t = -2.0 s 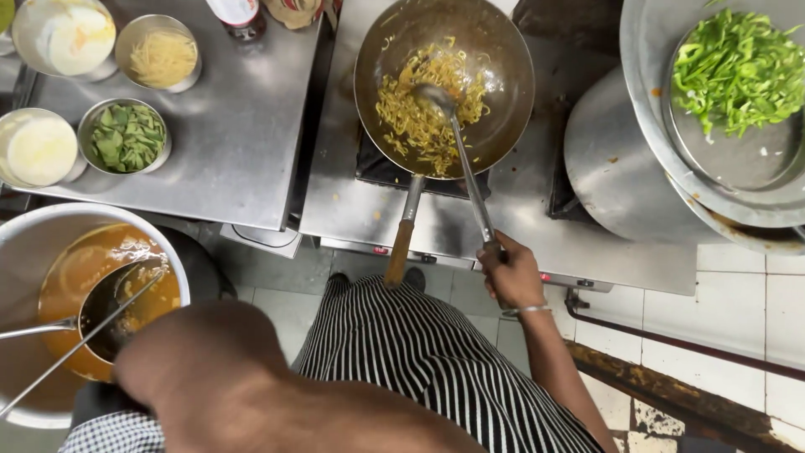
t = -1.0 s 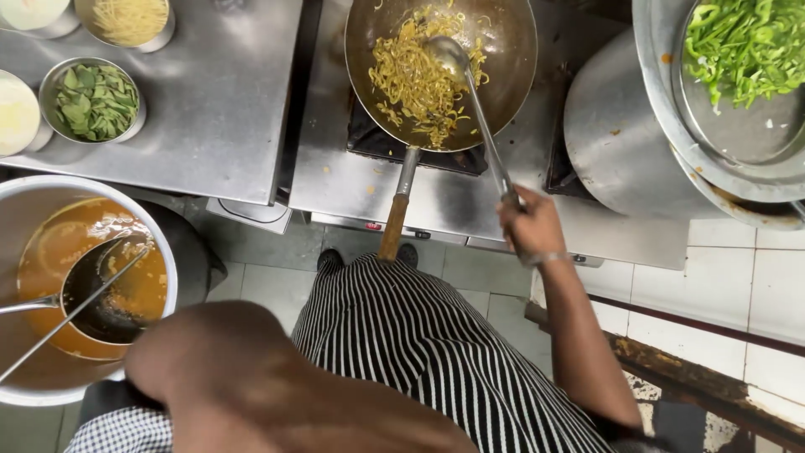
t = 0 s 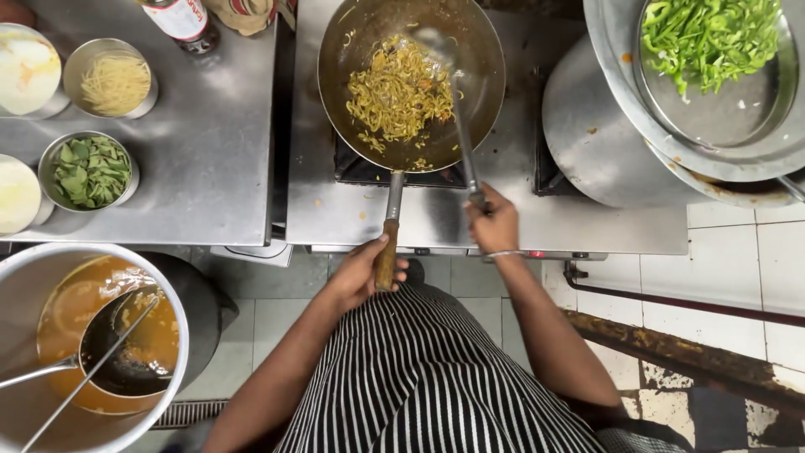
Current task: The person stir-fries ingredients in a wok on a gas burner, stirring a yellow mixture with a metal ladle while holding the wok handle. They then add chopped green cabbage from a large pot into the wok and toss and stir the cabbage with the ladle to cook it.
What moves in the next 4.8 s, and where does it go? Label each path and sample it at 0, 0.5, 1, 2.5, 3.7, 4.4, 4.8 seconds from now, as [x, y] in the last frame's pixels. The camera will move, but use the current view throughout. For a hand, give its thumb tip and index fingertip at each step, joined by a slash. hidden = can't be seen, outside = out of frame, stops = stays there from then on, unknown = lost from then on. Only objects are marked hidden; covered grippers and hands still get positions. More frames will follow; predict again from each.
long metal ladle: [463, 136] [530, 196] [439, 167] [452, 146] [385, 166] [343, 160] [333, 170]
round steel plate: [714, 67] [714, 67] [714, 67] [714, 67] [685, 76] [514, 42] [472, 2]
left hand: [383, 238]/[395, 246] [389, 236]/[403, 249] [386, 236]/[400, 249] [371, 234]/[373, 230] [350, 280]/[349, 259] [319, 294]/[331, 267] [312, 310]/[326, 278]
right hand: [472, 208]/[482, 183] [592, 253]/[586, 229] [458, 238]/[465, 213] [462, 225]/[463, 210] [715, 139]/[714, 143] [572, 77]/[581, 68] [533, 70]/[544, 64]

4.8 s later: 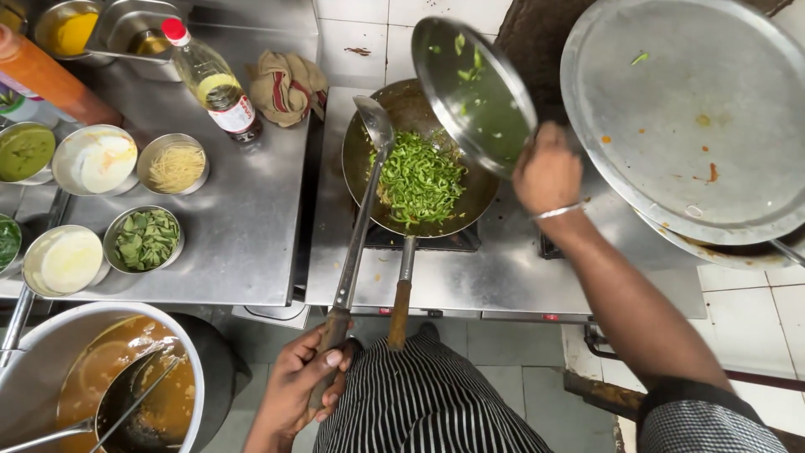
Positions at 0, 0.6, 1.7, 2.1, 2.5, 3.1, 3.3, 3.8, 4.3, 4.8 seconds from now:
long metal ladle: [360, 228] [355, 232] [468, 217] [480, 235] [472, 245] [470, 203] [445, 211] [458, 229] [443, 203] [457, 221]
round steel plate: [474, 97] [463, 130] [685, 137] stops
left hand: [336, 351]/[350, 323] [330, 355]/[344, 325] [469, 310]/[471, 300] [407, 295]/[381, 278] [415, 300]/[417, 304] [413, 303]/[414, 305] stops
right hand: [527, 146]/[535, 142] [523, 163]/[532, 160] [447, 280]/[440, 272] [468, 294]/[467, 286] [496, 316]/[500, 312] [457, 249]/[459, 248] [467, 267]/[468, 249] [478, 283]/[484, 279] [444, 259]/[440, 249] [461, 277]/[468, 266]

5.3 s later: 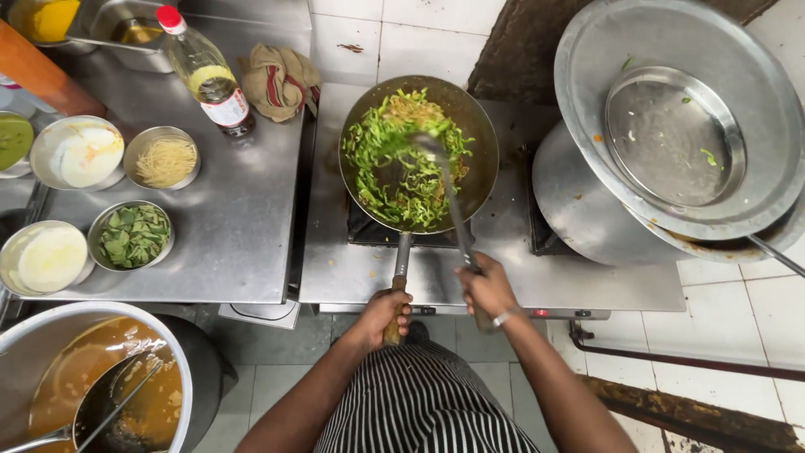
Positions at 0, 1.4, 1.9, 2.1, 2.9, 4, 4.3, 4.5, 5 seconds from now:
long metal ladle: [457, 220] [466, 224] [458, 236] [443, 218] [482, 195] [485, 185] [493, 231] [504, 268] [467, 187]
left hand: [409, 298]/[407, 300] [406, 297]/[403, 299] [402, 293]/[402, 299] [407, 296]/[408, 297] [385, 282]/[387, 298] [406, 289]/[409, 299] [415, 286]/[412, 289] [412, 289]/[410, 292] [407, 278]/[411, 296]
right hand: [458, 275]/[459, 266] [463, 277]/[467, 257] [473, 292]/[474, 269] [455, 270]/[461, 264] [466, 251]/[469, 254] [495, 243]/[502, 227] [513, 292]/[511, 279] [540, 330]/[537, 309] [460, 234]/[459, 234]

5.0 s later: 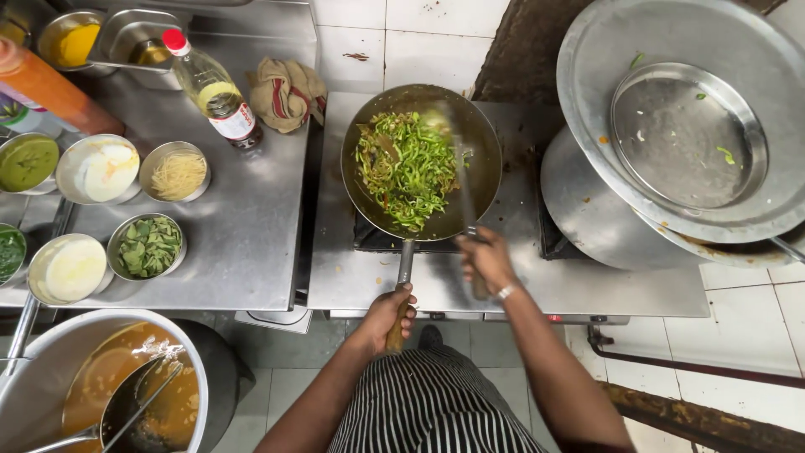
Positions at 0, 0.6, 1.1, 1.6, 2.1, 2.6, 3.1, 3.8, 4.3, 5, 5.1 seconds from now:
wok with wooden handle: [421, 164] [421, 165] [417, 161] [415, 164] [422, 164] [414, 162] [420, 158] [429, 127] [435, 134] [445, 133] [447, 109]
long metal ladle: [464, 191] [484, 237] [446, 253] [473, 203] [485, 232] [452, 222] [461, 213] [529, 169] [552, 162] [556, 171] [565, 159]
left hand: [408, 285]/[413, 302] [405, 284]/[409, 302] [407, 284]/[410, 301] [399, 284]/[401, 301] [358, 268]/[351, 284] [404, 286]/[405, 301] [419, 291]/[411, 295] [429, 250]/[425, 258] [433, 241]/[429, 239] [435, 230]/[426, 236] [445, 236]/[438, 245]
right hand: [459, 239]/[459, 239] [510, 295]/[507, 274] [470, 313]/[470, 297] [465, 256]/[465, 259] [535, 280]/[527, 247] [473, 278]/[478, 261] [479, 272]/[483, 265] [539, 251]/[542, 250] [552, 252]/[551, 236] [564, 255]/[561, 239] [572, 264]/[568, 245]

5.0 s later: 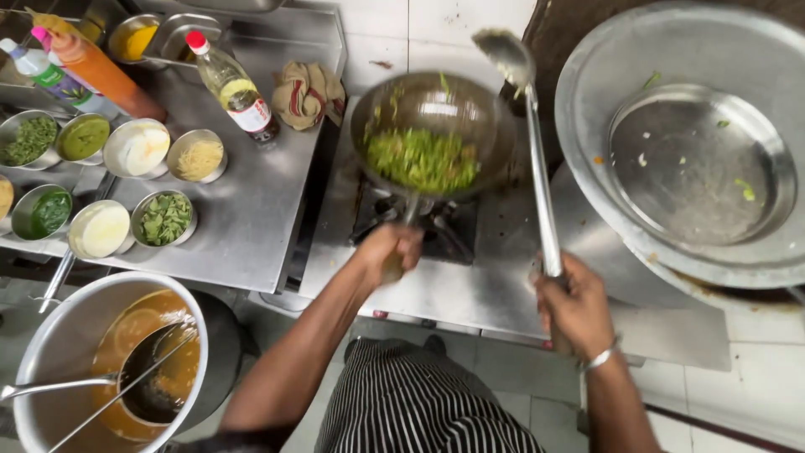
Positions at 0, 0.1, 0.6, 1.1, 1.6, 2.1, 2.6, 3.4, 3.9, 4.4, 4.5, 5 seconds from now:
wok with wooden handle: [433, 136] [436, 111] [417, 167] [413, 158] [410, 160] [406, 166] [398, 164] stops
long metal ladle: [541, 186] [553, 175] [488, 224] [444, 222] [459, 221] [432, 224] [459, 253] [431, 249] [447, 221] [434, 254] [443, 254] [409, 220]
left hand: [417, 232]/[406, 237] [426, 239]/[417, 247] [412, 306]/[411, 305] [414, 300]/[413, 301] [414, 295]/[412, 302] [381, 290]/[384, 307] [365, 306]/[376, 321] [307, 366]/[312, 370] [300, 373]/[303, 379] [312, 378]/[315, 384] [309, 372]/[312, 378] [304, 371]/[308, 376]
right hand: [536, 276]/[539, 258] [545, 286]/[546, 266] [485, 273]/[490, 278] [463, 283]/[473, 269] [457, 277]/[461, 269] [459, 286]/[466, 254] [465, 318]/[484, 297] [439, 310]/[442, 302] [447, 272]/[459, 279] [438, 322]/[449, 320] [445, 314]/[450, 322] [417, 281]/[424, 273]

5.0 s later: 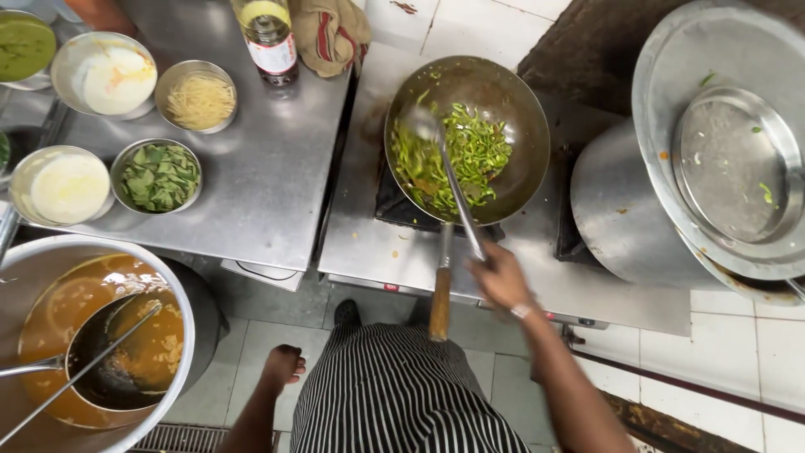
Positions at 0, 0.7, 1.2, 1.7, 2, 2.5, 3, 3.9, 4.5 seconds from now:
long metal ladle: [459, 199] [476, 232] [513, 228] [519, 270] [507, 198] [498, 231] [483, 211] [527, 264] [492, 211]
left hand: [300, 349]/[304, 354] [303, 336]/[307, 340] [291, 364]/[294, 369] [306, 339]/[310, 342] [304, 348]/[307, 354] [299, 357]/[302, 361] [311, 337]/[313, 345] [299, 366]/[301, 372] [306, 350]/[309, 356]
right hand: [467, 263]/[470, 254] [496, 291]/[494, 295] [518, 282]/[530, 298] [537, 324]/[541, 311] [509, 254]/[512, 247] [507, 292]/[513, 285] [487, 265]/[488, 257] [559, 320]/[564, 295] [493, 263]/[494, 265]

